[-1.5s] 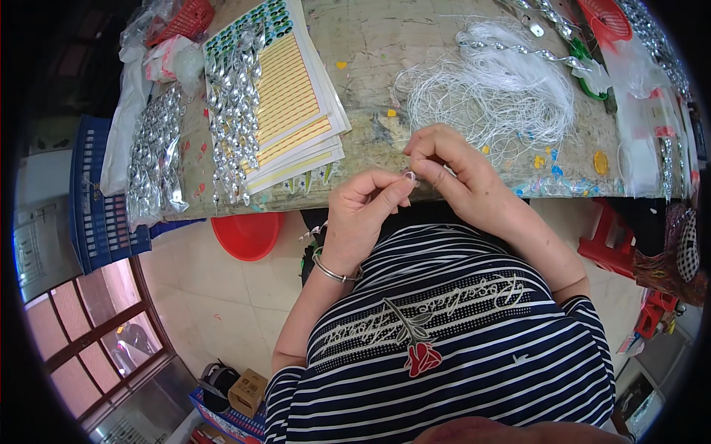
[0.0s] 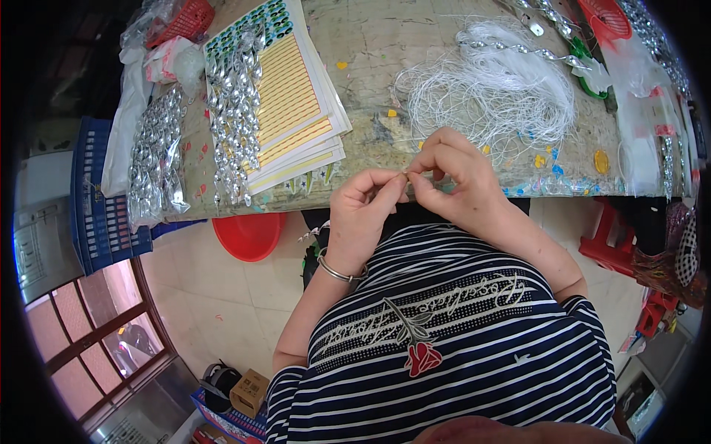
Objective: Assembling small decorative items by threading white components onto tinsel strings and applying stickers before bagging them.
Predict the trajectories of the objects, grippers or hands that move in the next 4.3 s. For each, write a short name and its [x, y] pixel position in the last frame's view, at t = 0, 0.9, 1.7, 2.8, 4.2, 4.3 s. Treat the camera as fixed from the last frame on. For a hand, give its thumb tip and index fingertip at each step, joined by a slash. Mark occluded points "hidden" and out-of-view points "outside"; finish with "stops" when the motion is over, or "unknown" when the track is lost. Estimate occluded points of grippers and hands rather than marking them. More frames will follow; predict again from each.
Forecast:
silver spiral ornament with white thread: [314, 232] [314, 232] [306, 235] [206, 99] hidden hidden
bunch of silver spiral ornaments: [235, 118] [235, 118] [235, 118] [235, 118] [230, 103] [230, 103]
left hand: [400, 183]/[404, 179] [405, 188]/[407, 181] [404, 205]/[412, 203] [217, 114]/[220, 118] [276, 116]/[266, 105] [276, 116]/[266, 105]
right hand: [415, 180]/[422, 172] [420, 167]/[416, 167] [481, 94]/[480, 101] [492, 92]/[483, 93] [424, 136]/[421, 140] [424, 137]/[421, 140]

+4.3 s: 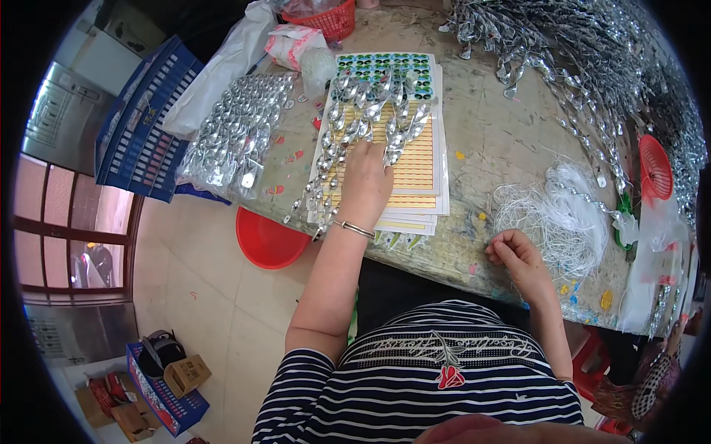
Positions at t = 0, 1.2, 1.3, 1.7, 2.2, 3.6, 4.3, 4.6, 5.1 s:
bunch of silver spiral ornaments: [353, 131] [358, 140] [357, 140] [356, 145] [351, 157] [359, 153] [374, 143] stops
left hand: [386, 166]/[383, 153] [406, 166]/[397, 146] [407, 168]/[397, 145] [414, 178]/[412, 156] [424, 177]/[416, 155] [414, 175]/[411, 154] [411, 184]/[408, 157] [415, 188]/[412, 160] [416, 189]/[412, 161]
right hand: [498, 244]/[493, 245] [495, 246]/[491, 246] [495, 244]/[491, 245] [416, 173]/[409, 168] [362, 143]/[346, 142] [405, 144]/[388, 140] [442, 165]/[434, 153] [446, 173]/[429, 161] [448, 171]/[432, 153]

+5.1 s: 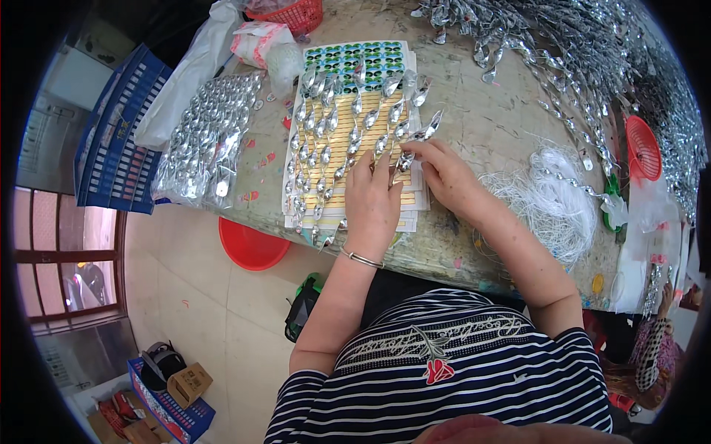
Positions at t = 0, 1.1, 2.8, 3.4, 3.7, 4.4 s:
bunch of silver spiral ornaments: [349, 140] [353, 140] [333, 147] [359, 150] [373, 171] [367, 187]
left hand: [395, 185]/[389, 156] [398, 185]/[394, 165] [403, 180]/[384, 161] [393, 186]/[379, 163] [382, 196]/[369, 185] [363, 210]/[359, 198]
right hand: [428, 164]/[409, 146] [433, 202]/[421, 190] [338, 141]/[327, 140] [352, 130]/[340, 130] [379, 181]/[376, 143] [400, 200]/[392, 172]

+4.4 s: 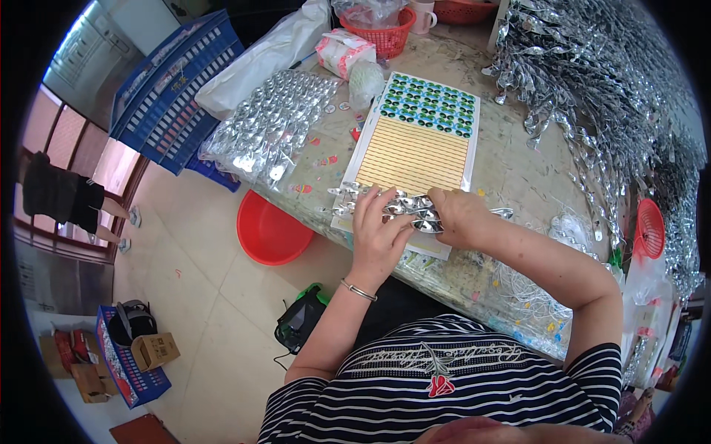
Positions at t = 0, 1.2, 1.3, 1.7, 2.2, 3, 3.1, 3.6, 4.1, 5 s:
bunch of silver spiral ornaments: [416, 211] [478, 231] [483, 231] [467, 236] [473, 256] [454, 254] [454, 256] [443, 256] [436, 257] [388, 255]
clear plastic bag with red strip: [638, 305] [638, 305] [638, 305] [638, 305] [638, 305] [638, 305] [638, 305] [639, 339] [671, 306] [511, 191]
left hand: [409, 230]/[410, 218] [481, 220]/[492, 213] [484, 223]/[496, 215] [469, 224]/[468, 210] [483, 237]/[490, 207] [461, 222]/[463, 206] [462, 225]/[464, 209] [451, 224]/[448, 208] [436, 229]/[439, 212] [384, 237]/[381, 213]
right hand: [439, 230]/[439, 204] [478, 250]/[458, 257] [483, 252]/[459, 264] [494, 254]/[449, 271] [494, 250]/[445, 258] [604, 337]/[611, 347] [603, 335]/[612, 346] [621, 340]/[619, 342] [684, 287]/[674, 289] [515, 197]/[512, 192]

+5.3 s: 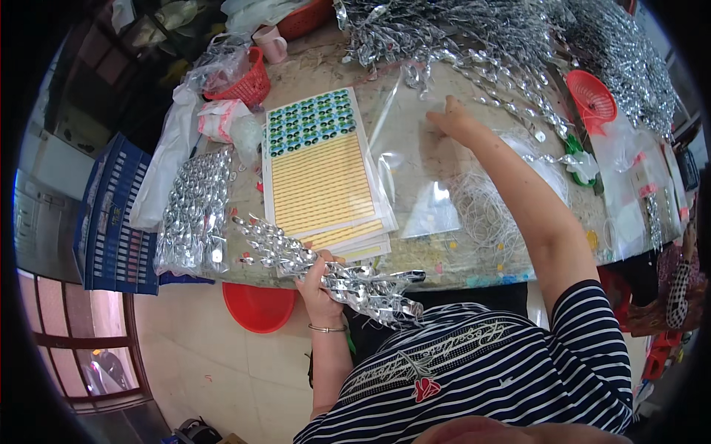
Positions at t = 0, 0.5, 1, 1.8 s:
clear plastic bag with red strip: [417, 150] [415, 134] [328, 106] [399, 177]
right hand: [426, 118]/[445, 99] [418, 75]/[420, 81] [418, 96]/[404, 90] [423, 215]/[421, 196]

